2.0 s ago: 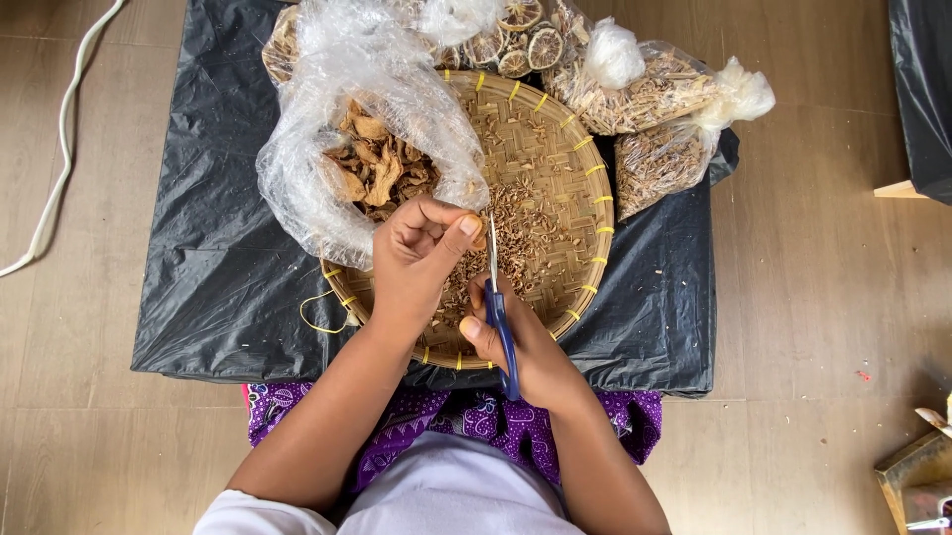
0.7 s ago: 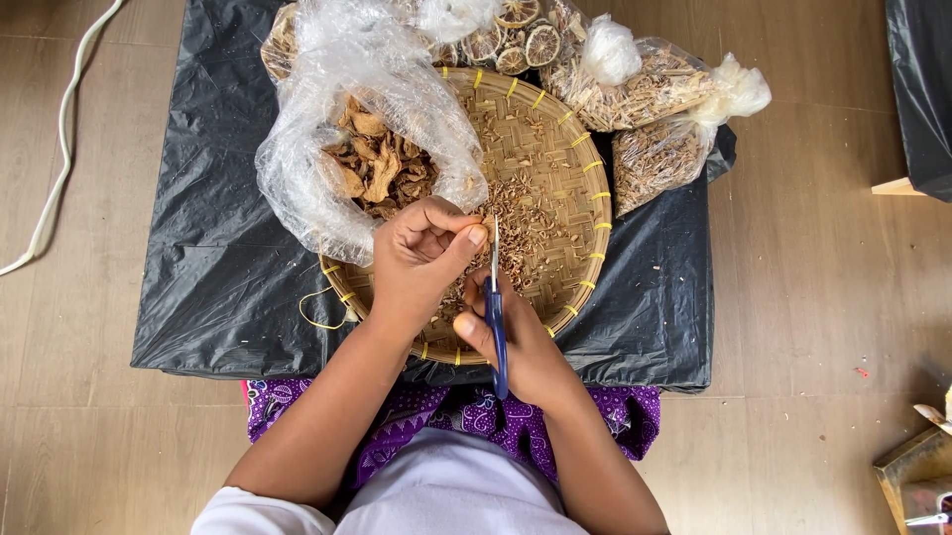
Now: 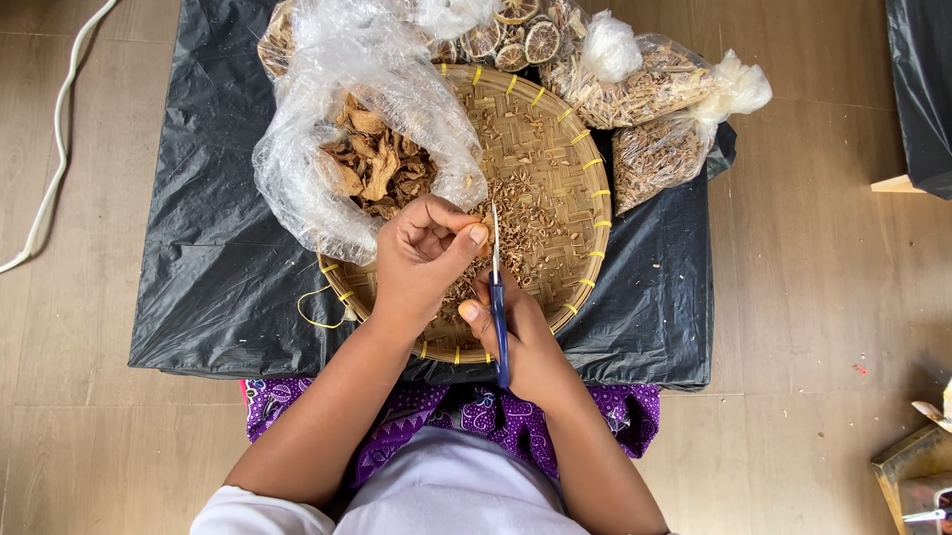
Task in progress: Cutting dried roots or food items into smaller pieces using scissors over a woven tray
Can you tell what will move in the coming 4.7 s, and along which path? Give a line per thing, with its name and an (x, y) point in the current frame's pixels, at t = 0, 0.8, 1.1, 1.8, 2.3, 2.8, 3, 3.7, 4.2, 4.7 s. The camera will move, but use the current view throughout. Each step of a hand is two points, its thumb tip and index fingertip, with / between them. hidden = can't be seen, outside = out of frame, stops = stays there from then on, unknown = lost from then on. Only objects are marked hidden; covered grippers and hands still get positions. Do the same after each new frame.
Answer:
right hand: (467, 294)/(474, 305) (460, 312)/(468, 302) (464, 302)/(474, 310) (471, 294)/(476, 309) (455, 317)/(463, 301) (459, 315)/(470, 310) (452, 325)/(466, 310) (463, 299)/(476, 305) (457, 298)/(467, 299) (468, 302)/(473, 309)

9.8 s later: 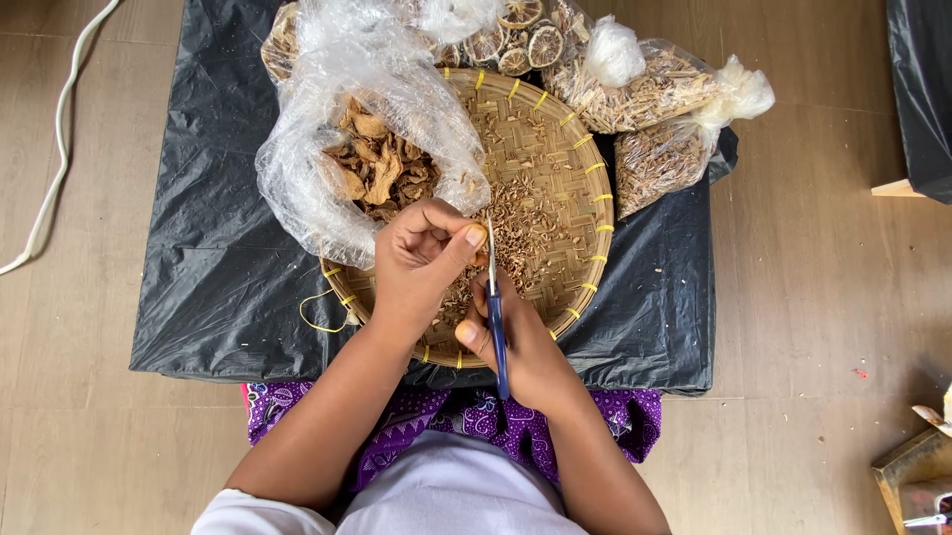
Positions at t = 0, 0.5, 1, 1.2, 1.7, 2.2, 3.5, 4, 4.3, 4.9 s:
blue-handled scissors: (494, 303) (496, 297) (500, 303) (500, 298) (495, 308) (491, 298) (495, 301) (513, 304) (495, 307) (492, 296)
right hand: (459, 311)/(471, 305) (462, 302)/(476, 312) (456, 306)/(476, 308) (470, 296)/(477, 307) (457, 323)/(469, 309) (457, 306)/(473, 315) (464, 306)/(476, 309) (492, 321)/(483, 325) (452, 338)/(466, 306) (464, 296)/(471, 309)

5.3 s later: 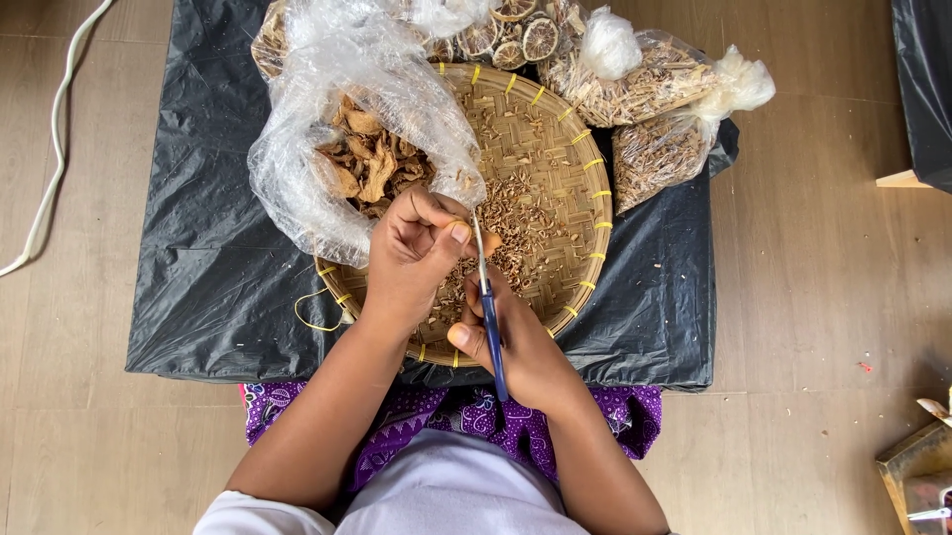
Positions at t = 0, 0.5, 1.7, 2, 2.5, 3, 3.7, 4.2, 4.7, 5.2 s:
blue-handled scissors: (486, 300) (489, 298) (492, 297) (491, 303) (496, 299) (505, 307) (492, 304) (494, 304) (535, 266) (539, 261)
small dried root slice: (469, 227) (475, 229) (484, 233) (482, 237) (487, 237) (493, 245) (481, 242) (457, 203) (453, 212) hidden
left hand: (465, 228)/(450, 228) (470, 232)/(454, 230) (486, 235)/(467, 241) (481, 238)/(462, 244) (484, 241)/(467, 242) (491, 249)/(475, 246) (478, 245)/(458, 247) (447, 206)/(440, 206) (445, 214)/(438, 201) (385, 171)/(396, 158)
right hand: (452, 318)/(462, 306) (455, 304)/(468, 307) (462, 300)/(470, 303) (459, 319)/(464, 303) (468, 306)/(472, 307) (476, 317)/(482, 322) (452, 327)/(459, 295) (454, 321)/(462, 297) (496, 271)/(505, 256) (502, 262)/(526, 250)

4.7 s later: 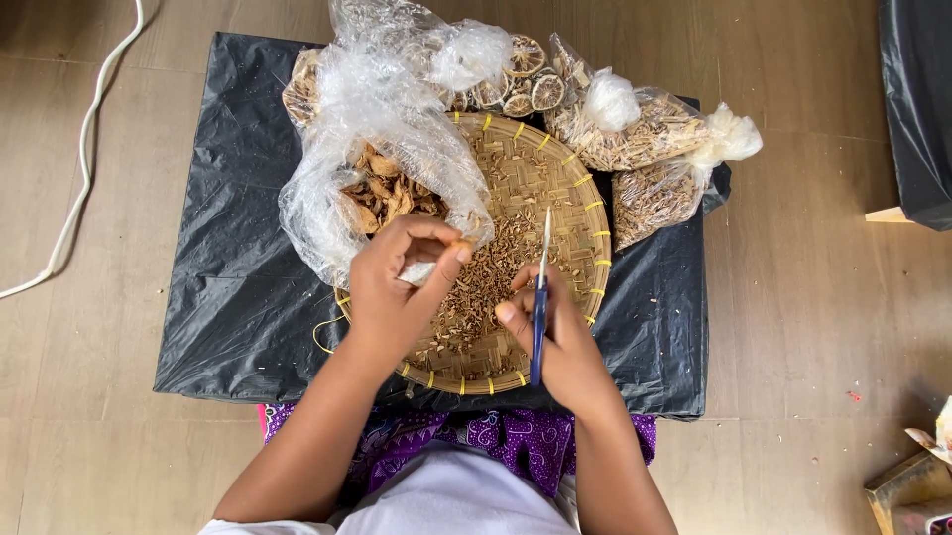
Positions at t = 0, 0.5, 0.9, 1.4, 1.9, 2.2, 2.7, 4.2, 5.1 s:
blue-handled scissors: (540, 294) (544, 289) (545, 289) (542, 292) (541, 292) (541, 292) (539, 293) (553, 294) (561, 281)
larger dried root slice: hidden hidden hidden hidden hidden hidden hidden (500, 281) (512, 303)
left hand: (457, 245)/(451, 233) (402, 206)/(413, 195) (396, 217)/(419, 212) (413, 258)/(427, 212) (414, 215)/(410, 198) (401, 206)/(403, 189) (427, 246)/(447, 221) (487, 298)/(490, 277) (498, 310)/(503, 303)
right hand: (503, 298)/(511, 284) (509, 289)/(531, 277) (511, 290)/(532, 278) (507, 293)/(529, 280) (506, 296)/(531, 282) (507, 296)/(531, 282) (505, 297)/(529, 283) (520, 287)/(522, 276) (537, 293)/(520, 290)

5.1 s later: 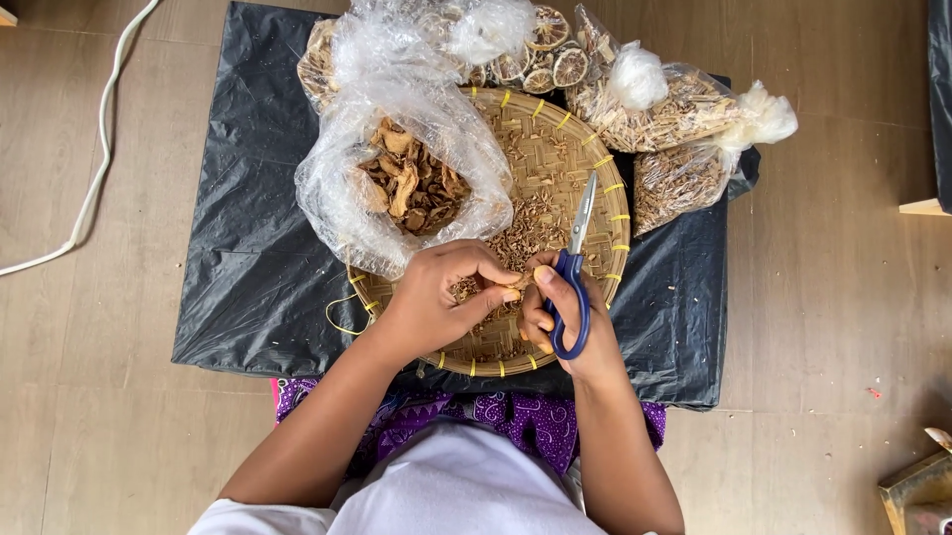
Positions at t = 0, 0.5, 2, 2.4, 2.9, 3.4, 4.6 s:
blue-handled scissors: (571, 262) (527, 316) (527, 324) (520, 322) (528, 315) stops
larger dried root slice: (521, 282) (486, 237) (496, 277) (487, 272) (487, 256) (488, 236) (476, 212)
left hand: (506, 289)/(511, 281) (468, 255)/(463, 234) (490, 276)/(506, 285) (486, 269)/(496, 282) (493, 266)/(496, 248) (491, 252)/(480, 222) (489, 230)/(478, 202)
right hand: (546, 272)/(529, 269) (490, 332)/(499, 307) (494, 352)/(498, 326) (487, 349)/(496, 329) (497, 324)/(510, 328) (492, 337)/(509, 324) (496, 328)/(507, 317)

